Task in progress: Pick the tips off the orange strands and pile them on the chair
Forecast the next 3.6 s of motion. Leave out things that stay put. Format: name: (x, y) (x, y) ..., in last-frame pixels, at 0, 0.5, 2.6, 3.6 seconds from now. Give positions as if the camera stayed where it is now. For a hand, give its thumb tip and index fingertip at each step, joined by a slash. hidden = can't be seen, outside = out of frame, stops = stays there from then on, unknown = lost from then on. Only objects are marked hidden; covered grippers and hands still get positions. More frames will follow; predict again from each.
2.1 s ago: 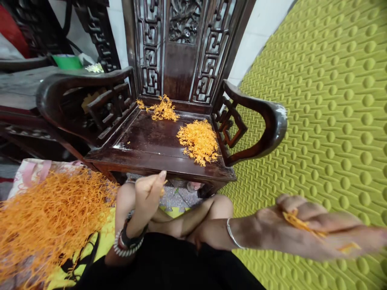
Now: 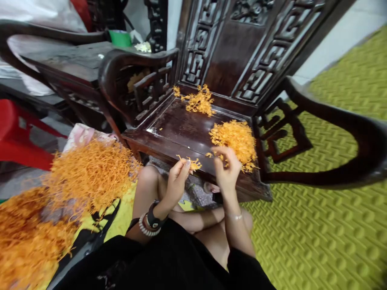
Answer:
short orange strand: (192, 165) (85, 165) hidden hidden
long branching orange strand: (201, 101) (201, 101) (201, 101) (190, 65)
handful of orange tips: (221, 159) (194, 181) hidden hidden
left hand: (189, 161)/(190, 171) (86, 160)/(91, 166) (183, 155)/(183, 157) (187, 147)/(185, 144)
right hand: (214, 155)/(213, 151) (195, 178)/(192, 186) (157, 151)/(155, 142) (200, 34)/(196, 39)

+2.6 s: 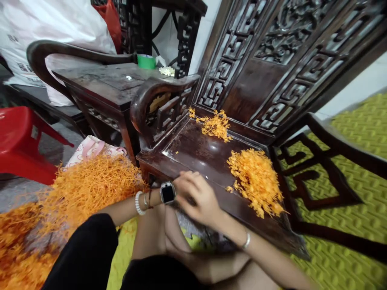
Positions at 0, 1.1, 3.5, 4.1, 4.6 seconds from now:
long branching orange strand: (216, 126) (210, 93) (269, 213) (219, 253) (205, 250)
left hand: (200, 188)/(198, 189) (205, 180)/(202, 175) unknown
right hand: (179, 190)/(176, 177) (224, 69)/(218, 71) (293, 246)/(267, 252) (252, 256)/(238, 220) (212, 273)/(208, 268)

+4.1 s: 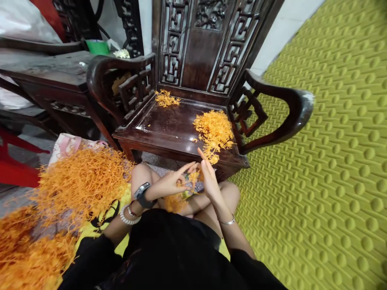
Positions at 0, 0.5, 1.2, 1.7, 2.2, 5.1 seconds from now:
long branching orange strand: (193, 177) (183, 176) (191, 184) (188, 186) (186, 169) (186, 172)
left hand: (191, 187)/(194, 165) (179, 167)/(182, 165) (178, 170)/(175, 151) (180, 174)/(188, 173) (184, 183)/(185, 195) (177, 159)/(179, 156)
right hand: (203, 159)/(199, 148) (183, 179)/(183, 181) (202, 168)/(190, 160) (197, 183)/(184, 192) (192, 170)/(190, 175) (210, 162)/(192, 159)

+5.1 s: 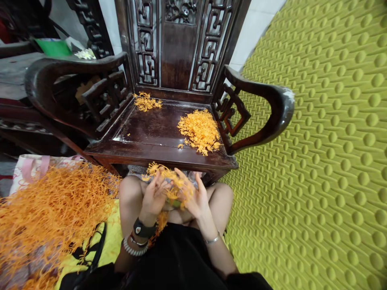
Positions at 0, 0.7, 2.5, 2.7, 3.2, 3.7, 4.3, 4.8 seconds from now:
long branching orange strand: (171, 186) (168, 187) (163, 206) (159, 193) (157, 187) (159, 195) (167, 216) (157, 208)
right hand: (195, 171)/(177, 170) (194, 174)/(189, 171) (253, 138)/(247, 159) (210, 124)/(209, 133) (188, 177)/(183, 158) (191, 167)/(189, 180) (292, 176)/(249, 195) (317, 145)/(276, 169)

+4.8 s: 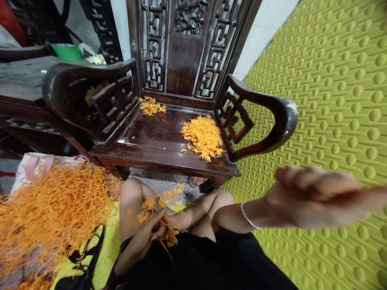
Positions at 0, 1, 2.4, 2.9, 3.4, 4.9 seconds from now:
long branching orange strand: (161, 211) (173, 200) (182, 234) (177, 227) (159, 221) (169, 196)
left hand: (166, 205)/(167, 224) (180, 195)/(180, 212) (185, 235)/(172, 256) (179, 225)/(166, 252) (158, 210)/(159, 219) (172, 183)/(173, 205)
right hand: (324, 155)/(283, 177) (169, 183)/(163, 189) (316, 191)/(277, 225) (310, 167)/(275, 211) (292, 124)/(268, 160) unknown

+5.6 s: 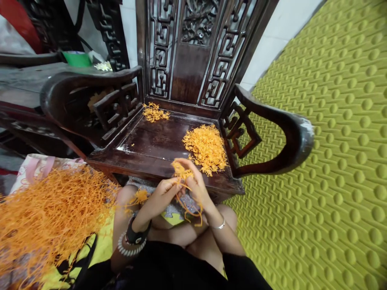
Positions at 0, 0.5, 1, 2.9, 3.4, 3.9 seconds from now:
long branching orange strand: (180, 185) (181, 199) (152, 204) hidden (119, 226) (118, 234)
left hand: (181, 179)/(180, 194) (183, 192)/(181, 210) (159, 186)/(160, 202) unknown
right hand: (187, 168)/(180, 160) (191, 169)/(195, 187) (258, 169)/(233, 183) (211, 151)/(216, 147) (159, 194)/(161, 193) (160, 199)/(162, 203)

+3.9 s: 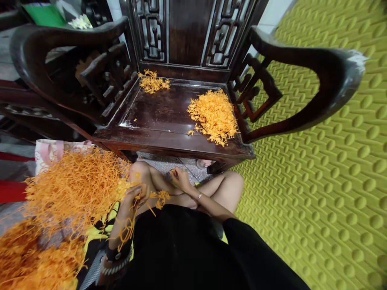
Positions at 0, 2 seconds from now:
right hand: (172, 172)/(174, 175) (229, 107)/(225, 106)

